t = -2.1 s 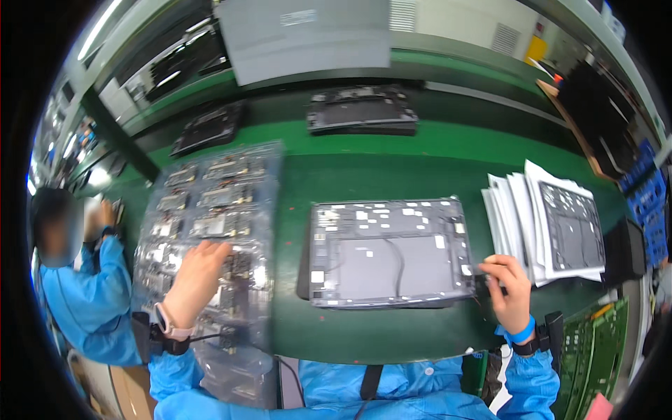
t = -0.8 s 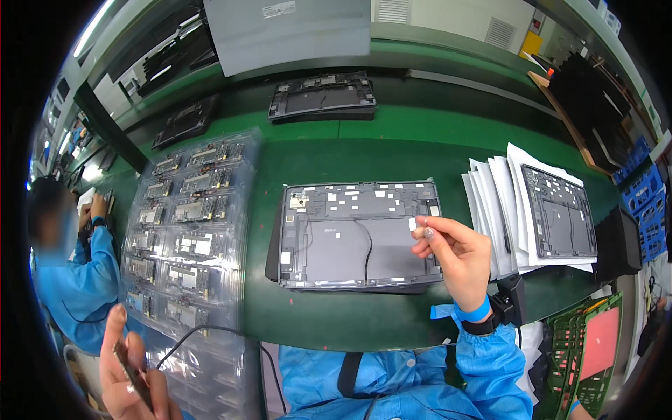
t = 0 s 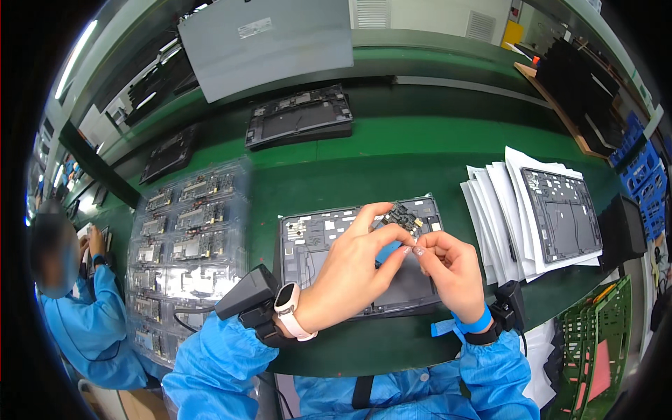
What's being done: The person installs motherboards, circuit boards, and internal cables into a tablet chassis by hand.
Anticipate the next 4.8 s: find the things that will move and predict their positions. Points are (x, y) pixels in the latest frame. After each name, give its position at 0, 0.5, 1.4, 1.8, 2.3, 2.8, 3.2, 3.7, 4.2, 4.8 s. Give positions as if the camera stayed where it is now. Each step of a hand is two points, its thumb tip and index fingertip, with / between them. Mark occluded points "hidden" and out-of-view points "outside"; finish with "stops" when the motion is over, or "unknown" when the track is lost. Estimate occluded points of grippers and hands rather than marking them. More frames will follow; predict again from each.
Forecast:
tablet motherboard: (393, 231) (390, 235) (393, 243) (394, 257) (393, 255) (391, 249) (360, 287) (397, 235) (377, 265) (402, 239)
left hand: (403, 254)/(408, 244) (398, 251)/(398, 243) (403, 257)/(403, 251) (399, 255)/(393, 216) (399, 255)/(393, 219) (395, 256)/(397, 217) (381, 290)/(402, 251) (410, 244)/(408, 236) (396, 245)/(393, 241) (403, 237)/(401, 208)
right hand: (417, 251)/(414, 252) (414, 255)/(418, 247) (414, 256)/(417, 250) (425, 256)/(427, 255) (426, 252)/(427, 249) (429, 256)/(432, 243) (436, 268)/(428, 258) (423, 244)/(423, 230) (411, 249)/(414, 242) (431, 235)/(432, 231)

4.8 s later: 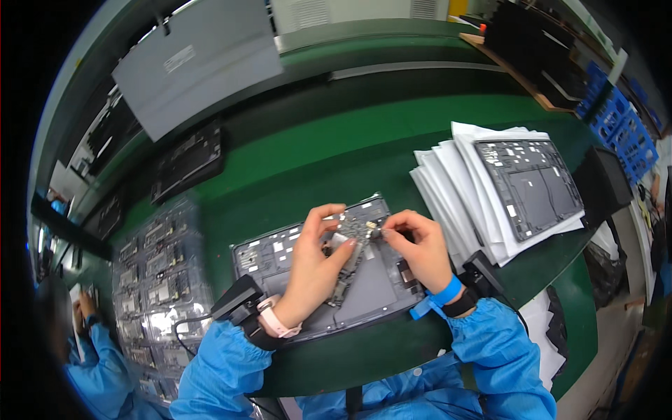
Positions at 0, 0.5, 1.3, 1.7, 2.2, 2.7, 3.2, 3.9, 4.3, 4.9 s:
gray tablet chassis: (323, 270) (323, 270) (323, 270) (323, 270) (323, 270) (323, 270) (314, 276) (301, 122) (305, 117) (279, 120)
tablet motherboard: (352, 247) (358, 253) (358, 253) (356, 251) (352, 248) (323, 233) (304, 246) (299, 107) (299, 105) (274, 109)
black foam tray: hidden hidden hidden hidden hidden hidden (315, 285) (307, 130) (314, 122) (283, 127)
left hand: (353, 244)/(345, 213) (359, 244)/(346, 213) (360, 243)/(352, 217) (360, 245)/(349, 212) (354, 241)/(348, 211) (318, 221)/(326, 200) (251, 300)/(220, 268) (249, 138)/(247, 132) (264, 125)/(247, 110) (565, 125)/(549, 148)
right hand: (384, 235)/(385, 230) (385, 240)/(385, 234) (386, 239)/(387, 232) (385, 240)/(386, 233) (383, 234)/(388, 230) (390, 270)/(384, 248) (401, 302)/(394, 252) (614, 252)/(612, 239) (609, 245)/(604, 240) (603, 229)/(589, 227)

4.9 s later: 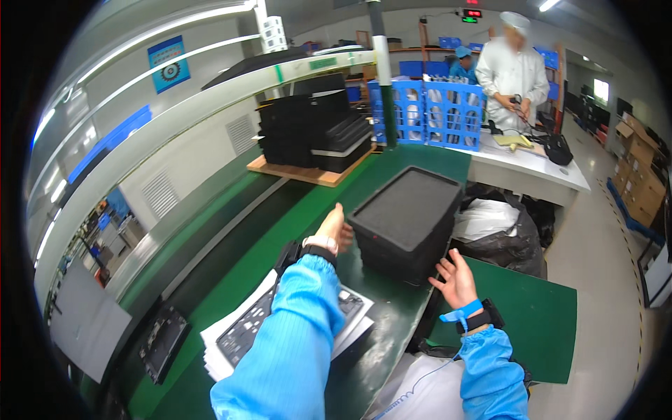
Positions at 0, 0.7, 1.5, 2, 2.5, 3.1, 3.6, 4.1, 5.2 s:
stack of black foam trays: (405, 224) (440, 221) outside outside outside outside outside outside hidden
black foam tray: (406, 207) (444, 197) outside outside outside outside outside outside hidden
gray tablet chassis: (262, 320) (262, 320) (262, 320) (262, 320) (325, 280) (324, 255) (212, 381) outside outside
left hand: (340, 200)/(350, 229) (382, 212)/(399, 238) unknown
right hand: (455, 250)/(447, 252) (498, 244)/(478, 232) unknown

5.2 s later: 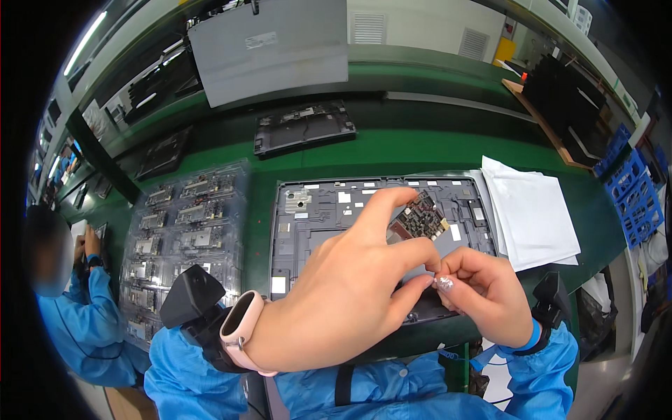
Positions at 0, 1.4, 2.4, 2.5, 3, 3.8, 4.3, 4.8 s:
tablet motherboard: (407, 233) (443, 240) (444, 241) (442, 241) (405, 279) (443, 208) (442, 217) (449, 213)
left hand: (418, 285)/(430, 269) (456, 252)/(449, 179) (455, 255)/(449, 188) (454, 253)/(450, 186) (423, 298)/(444, 252) (467, 211)/(457, 210) (462, 207)/(459, 198) (462, 210)/(456, 168)
right hand: (440, 283)/(437, 283) (483, 248)/(486, 241) (481, 241)/(495, 232) (479, 240)/(494, 231) (483, 253)/(478, 242) (479, 213)/(481, 208) (476, 219)/(478, 214) (483, 209)/(477, 209)

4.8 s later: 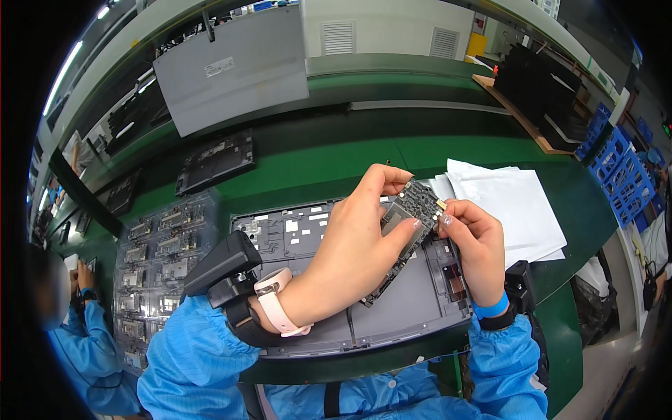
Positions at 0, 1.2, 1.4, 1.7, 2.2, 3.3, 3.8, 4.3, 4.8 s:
black foam tray: hidden hidden hidden hidden hidden (298, 139) (295, 156) (279, 158) (279, 158)
gray tablet chassis: (349, 273) (349, 273) (349, 273) (349, 273) (345, 270) (300, 131) (294, 149) (278, 151) (278, 151)
tablet motherboard: (401, 231) (398, 232) (396, 229) (350, 229) (341, 225) (298, 119) (292, 138) (275, 137) (275, 137)
white protective sheet: (507, 212) (507, 212) (507, 212) (507, 212) (507, 212) (507, 214) (550, 248) (505, 362) (460, 396)
left hand: (416, 226)/(406, 181) (412, 226)/(402, 186) (408, 223)/(399, 181) (379, 205)/(378, 176) (232, 229)/(219, 182) (242, 148)/(246, 140) (246, 160)/(238, 151) (217, 81)/(236, 68) unknown
right hand: (443, 220)/(437, 221) (436, 215)/(435, 213) (433, 217)/(432, 213) (418, 287)/(421, 274) (468, 291)/(463, 261) (493, 254)/(509, 226) (522, 299)/(524, 294) (503, 338)/(502, 344) (553, 227)/(551, 230)

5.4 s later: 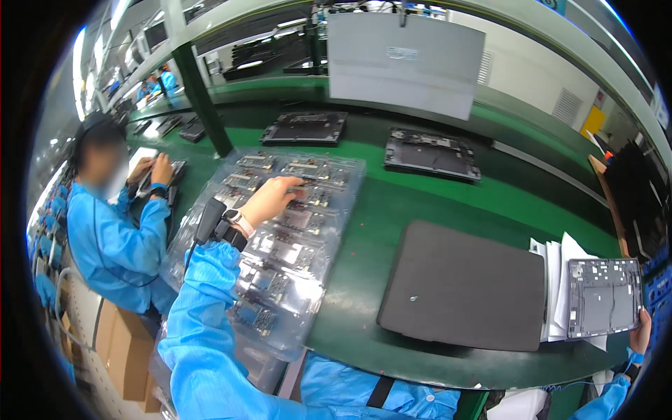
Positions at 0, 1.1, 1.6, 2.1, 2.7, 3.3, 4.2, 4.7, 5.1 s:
gray tablet chassis: (604, 297) (456, 284) (461, 281) stops
tablet motherboard: (304, 195) (304, 174) (313, 163) (442, 255) (515, 278) (539, 295) (539, 293) (506, 311) (524, 269)
left hand: (294, 197)/(301, 182) (286, 187)/(292, 172) (312, 149)/(319, 141) (449, 243)/(455, 227) (520, 278)/(531, 216) (540, 305)/(556, 258) (539, 305)/(555, 263) (516, 314)/(543, 275) (531, 269)/(551, 228)
right hand: (642, 311)/(639, 307) (528, 354)/(528, 346) (538, 341)/(544, 336) (568, 314)/(563, 310) (567, 301)/(570, 297) (555, 310)/(564, 306) (560, 302)/(568, 301) (558, 297)/(559, 288) (559, 282)/(558, 278)

